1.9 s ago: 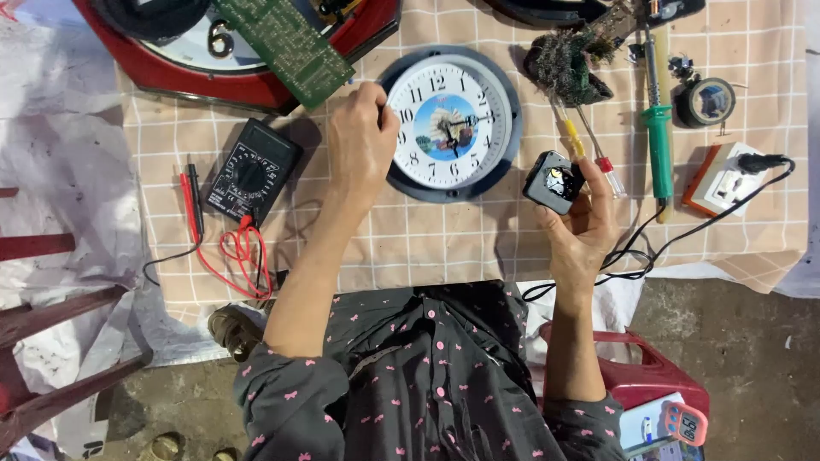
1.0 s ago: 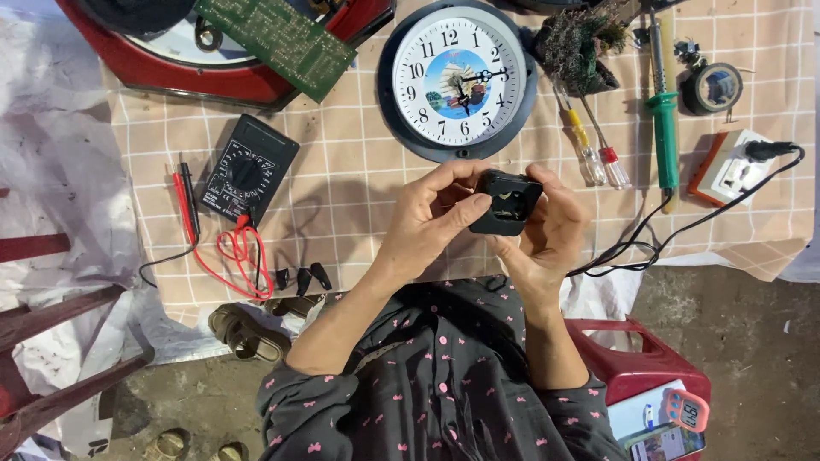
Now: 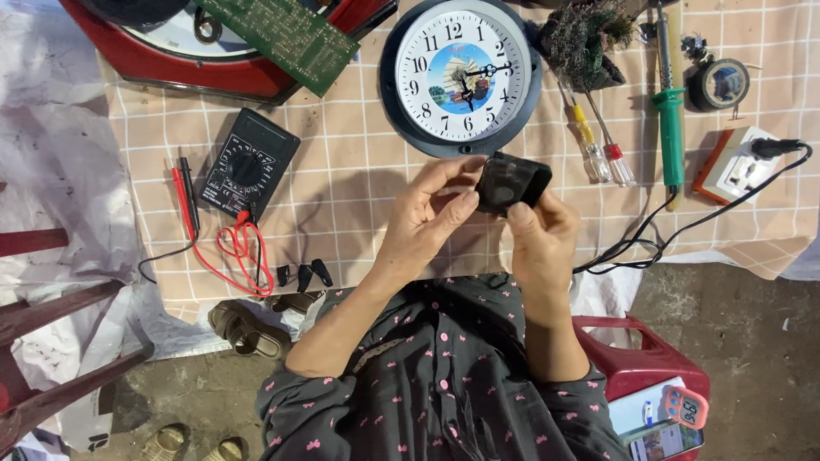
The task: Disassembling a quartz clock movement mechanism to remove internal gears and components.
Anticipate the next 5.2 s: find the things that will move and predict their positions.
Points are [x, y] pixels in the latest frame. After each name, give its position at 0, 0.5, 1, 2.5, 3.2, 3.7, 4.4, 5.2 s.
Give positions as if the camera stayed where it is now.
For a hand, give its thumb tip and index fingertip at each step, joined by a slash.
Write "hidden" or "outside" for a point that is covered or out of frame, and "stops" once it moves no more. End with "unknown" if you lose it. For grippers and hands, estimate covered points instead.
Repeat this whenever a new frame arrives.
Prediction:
black clock movement housing: [512, 184] [488, 181] [496, 162] [528, 171] [526, 176] [492, 197] [467, 182] [459, 189]
small metal ring washer: hidden hidden hidden [437, 150] [418, 149] [405, 149] stops
left hand: [480, 194]/[481, 158] [467, 183]/[475, 154] [445, 156]/[474, 161] [426, 133]/[442, 115] [430, 156]/[438, 137] [489, 215]/[495, 164] [447, 168]/[467, 180] [453, 175]/[451, 162]
right hand: [506, 196]/[507, 178] [505, 190]/[499, 176] [525, 145]/[521, 133] [527, 195]/[541, 176] [529, 198]/[540, 182] [508, 219]/[522, 200] [463, 207]/[507, 159] [440, 213]/[472, 163]

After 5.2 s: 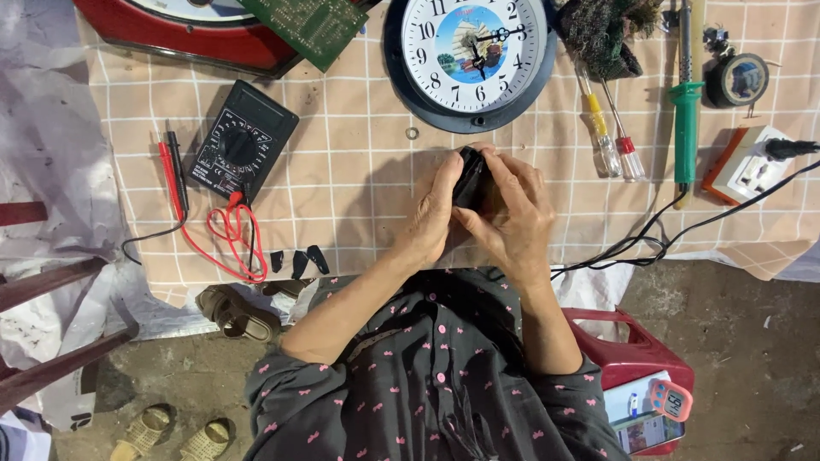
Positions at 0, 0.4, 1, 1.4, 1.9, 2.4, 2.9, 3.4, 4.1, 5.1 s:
black clock movement housing: [470, 178] [472, 174] [472, 170] [463, 171] [460, 171] [460, 166] [449, 169] [454, 172] [460, 196] [440, 178]
translucent plastic movement cover: hidden hidden hidden hidden hidden hidden [488, 147] [521, 140] stops
white gear on black plate assembly: hidden hidden hidden hidden hidden hidden [460, 167] [464, 172] [469, 203] [489, 178]
small copper coil assembly: hidden hidden hidden hidden hidden hidden [453, 187] [454, 190] [453, 214] [434, 190]
left hand: [464, 163]/[459, 149] [456, 152]/[480, 151] [448, 130]/[466, 140] [466, 151]/[467, 143] [481, 165]/[468, 138] [477, 163]/[473, 132] [438, 141]/[465, 132] [436, 133]/[480, 139] [448, 147]/[475, 175] [423, 148]/[452, 175]
right hand: [450, 203]/[487, 152] [465, 212]/[490, 148] [497, 185]/[495, 154] [472, 196]/[477, 171] [473, 193]/[482, 165] [484, 190]/[487, 161] [504, 171]/[508, 154] [559, 149]/[581, 122] [474, 187]/[474, 183] [502, 160]/[500, 163]

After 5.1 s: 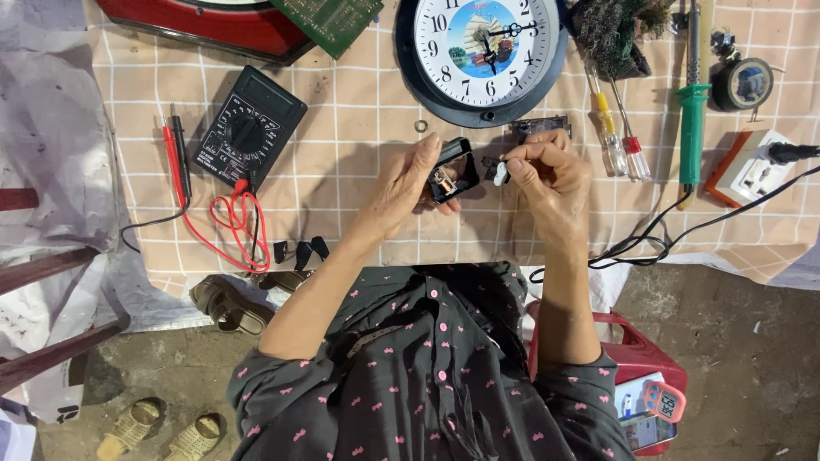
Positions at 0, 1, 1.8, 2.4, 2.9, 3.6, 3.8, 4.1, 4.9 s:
black clock movement housing: [450, 170] [391, 146] [433, 159] [444, 161] [462, 158] [472, 157] [475, 159] [470, 162] [435, 160]
white gear on black plate assembly: [498, 172] [511, 159] [490, 153] [490, 154] hidden hidden hidden hidden [490, 156]
small copper coil assembly: [443, 182] [383, 163] [427, 174] [438, 178] [455, 185] [462, 183] [459, 181] [456, 179] [420, 167]
left hand: [435, 139]/[460, 167] [364, 133]/[387, 119] [416, 142]/[436, 127] [425, 144]/[446, 132] [446, 160]/[456, 128] [452, 168]/[463, 135] [457, 175]/[462, 130] [454, 198]/[454, 143] [411, 178]/[422, 127]
right hand: [512, 153]/[510, 156] [529, 144]/[527, 147] [509, 143]/[507, 142] [507, 153]/[513, 142] [461, 182]/[467, 176] [467, 176]/[472, 171] [467, 179]/[477, 173] [467, 179]/[486, 166] [528, 164]/[525, 153]

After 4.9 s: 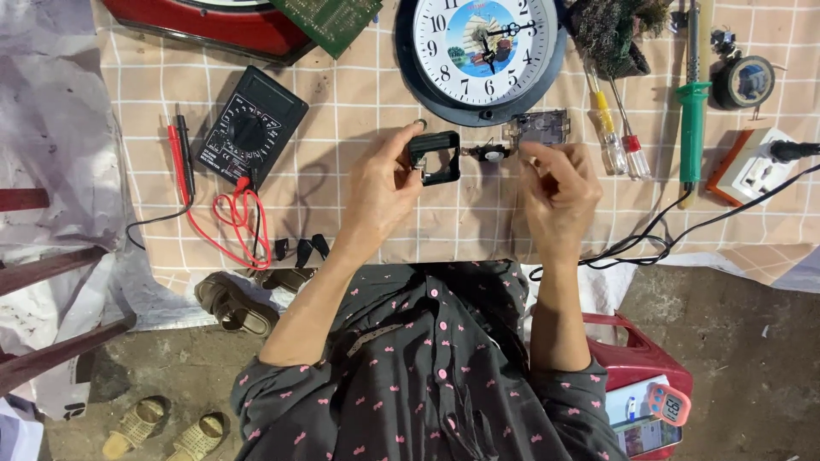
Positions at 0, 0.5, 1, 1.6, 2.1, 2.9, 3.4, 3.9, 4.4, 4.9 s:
white gear on black plate assembly: [489, 154] [496, 160] [487, 195] [478, 192] [473, 196] [484, 188] [488, 169] stops
small copper coil assembly: [420, 165] [419, 163] [417, 160] [417, 160] [417, 160] [417, 160] [417, 160] [410, 142] [403, 125] [397, 108]
left hand: [411, 176]/[421, 125] [422, 160]/[411, 118] [488, 190]/[485, 178] [471, 183]/[470, 176] [466, 190]/[469, 180] [394, 148]/[402, 133] [410, 165]/[416, 155] [414, 173]/[424, 168] [414, 165]/[422, 164] [399, 93]/[401, 92]
right hand: [527, 161]/[524, 150] [510, 163]/[510, 165] [497, 185]/[506, 197] [490, 203]/[499, 173] [474, 205]/[479, 181] [497, 193]/[499, 185] [495, 180]/[505, 170] [497, 176]/[508, 166] stops

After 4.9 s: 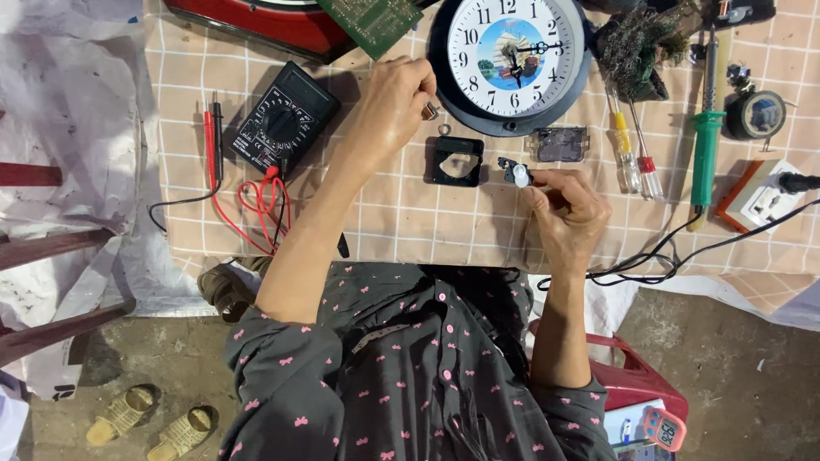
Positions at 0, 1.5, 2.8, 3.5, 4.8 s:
black clock movement housing: [456, 161] [490, 177] [491, 192] [500, 198] [505, 192]
white gear on black plate assembly: [516, 174] [493, 190] [492, 203] [502, 208] [504, 204]
left hand: [430, 99]/[432, 98] [481, 209]/[476, 147] [475, 193]/[474, 166] [487, 197]/[487, 173] [487, 194]/[485, 178]
right hand: [523, 185]/[533, 174] [508, 192]/[510, 183] [519, 210]/[518, 198] [511, 208]/[516, 213] [515, 206]/[516, 200]

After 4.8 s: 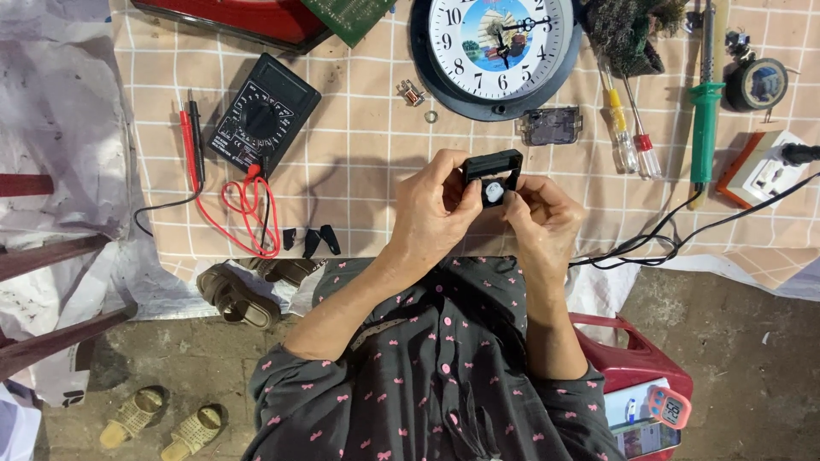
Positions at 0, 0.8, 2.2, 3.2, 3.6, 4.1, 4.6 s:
black clock movement housing: [493, 178] [489, 173] [369, 175] [372, 165] [411, 166] [430, 167] [434, 173]
white gear on black plate assembly: [493, 191] [493, 182] [378, 177] [382, 168] [420, 171] [431, 175] [441, 180]
small copper coil assembly: [410, 92] [410, 92] [410, 92] [422, 105] [455, 161] [427, 191] [425, 192]
left hand: [475, 181]/[471, 165] [476, 177]/[470, 159] [354, 183]/[349, 171] [363, 172]/[353, 144] [390, 168]/[394, 138] [403, 165]/[418, 142] [402, 167]/[416, 145]
right hand: [506, 192]/[507, 186] [513, 184]/[507, 180] [427, 103]/[419, 101] [429, 99]/[420, 76] [459, 171]/[449, 147] [433, 192]/[422, 171] [470, 182]/[473, 147]

